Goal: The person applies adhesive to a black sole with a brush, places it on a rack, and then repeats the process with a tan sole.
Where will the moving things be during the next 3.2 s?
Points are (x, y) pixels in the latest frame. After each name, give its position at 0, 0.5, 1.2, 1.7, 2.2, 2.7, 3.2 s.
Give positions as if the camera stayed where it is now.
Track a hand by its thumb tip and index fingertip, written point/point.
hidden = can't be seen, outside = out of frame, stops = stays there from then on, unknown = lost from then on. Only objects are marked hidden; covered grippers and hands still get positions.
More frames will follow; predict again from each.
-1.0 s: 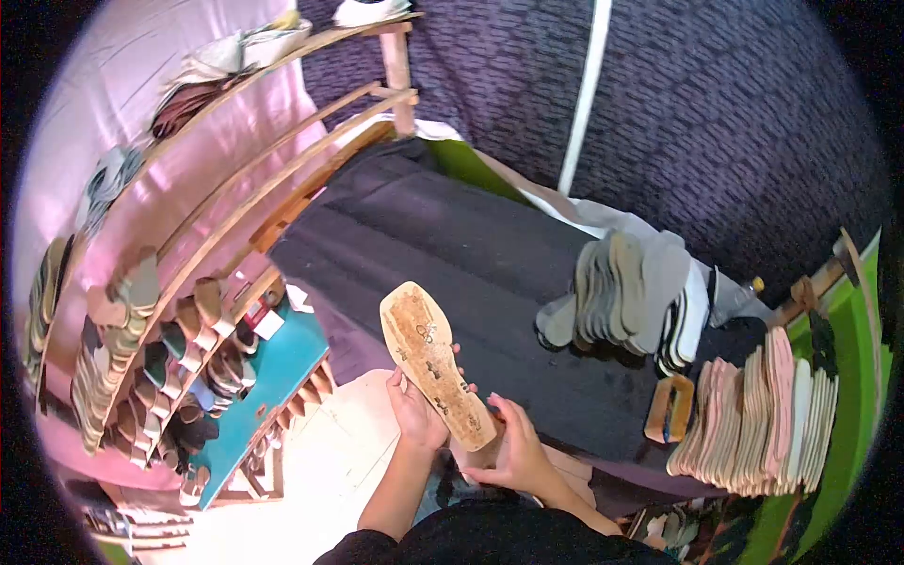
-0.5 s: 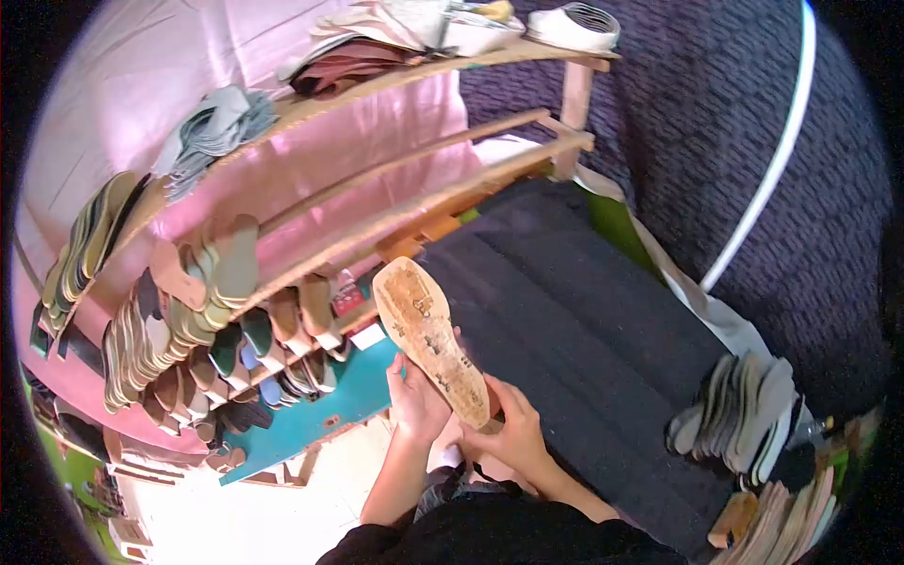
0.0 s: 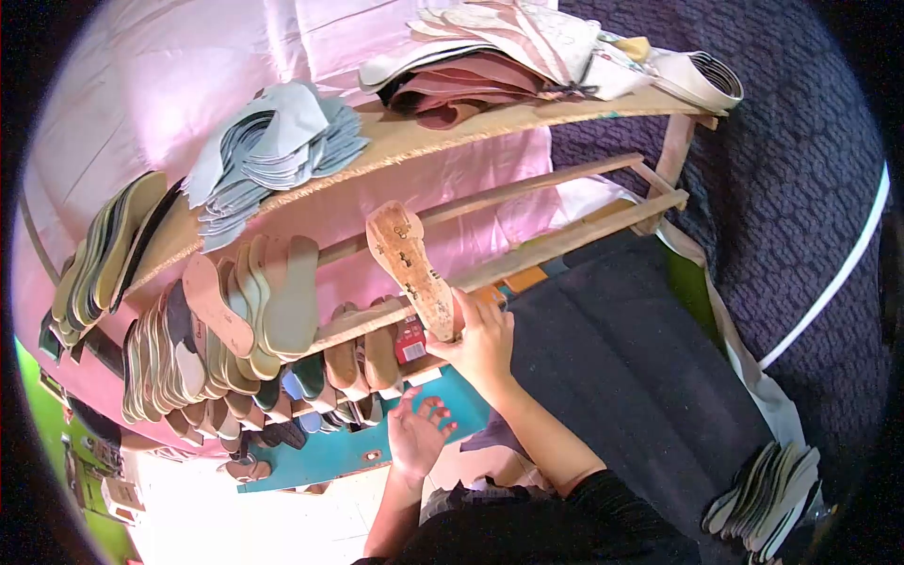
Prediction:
tan glue-stained shoe sole: (414, 271) (373, 273) stops
gray insole with tan underside: (788, 497) (788, 497) (788, 497) (788, 497) (788, 497) (789, 502) (806, 519)
left hand: (400, 404)/(419, 392) (378, 398)/(396, 390) (448, 388)/(467, 388) (672, 474)/(678, 479) outside/(765, 558) (760, 550)/(776, 540) unknown
right hand: (434, 336)/(457, 294) (374, 319)/(401, 280) (526, 356)/(556, 323) (729, 536)/(752, 526) unknown

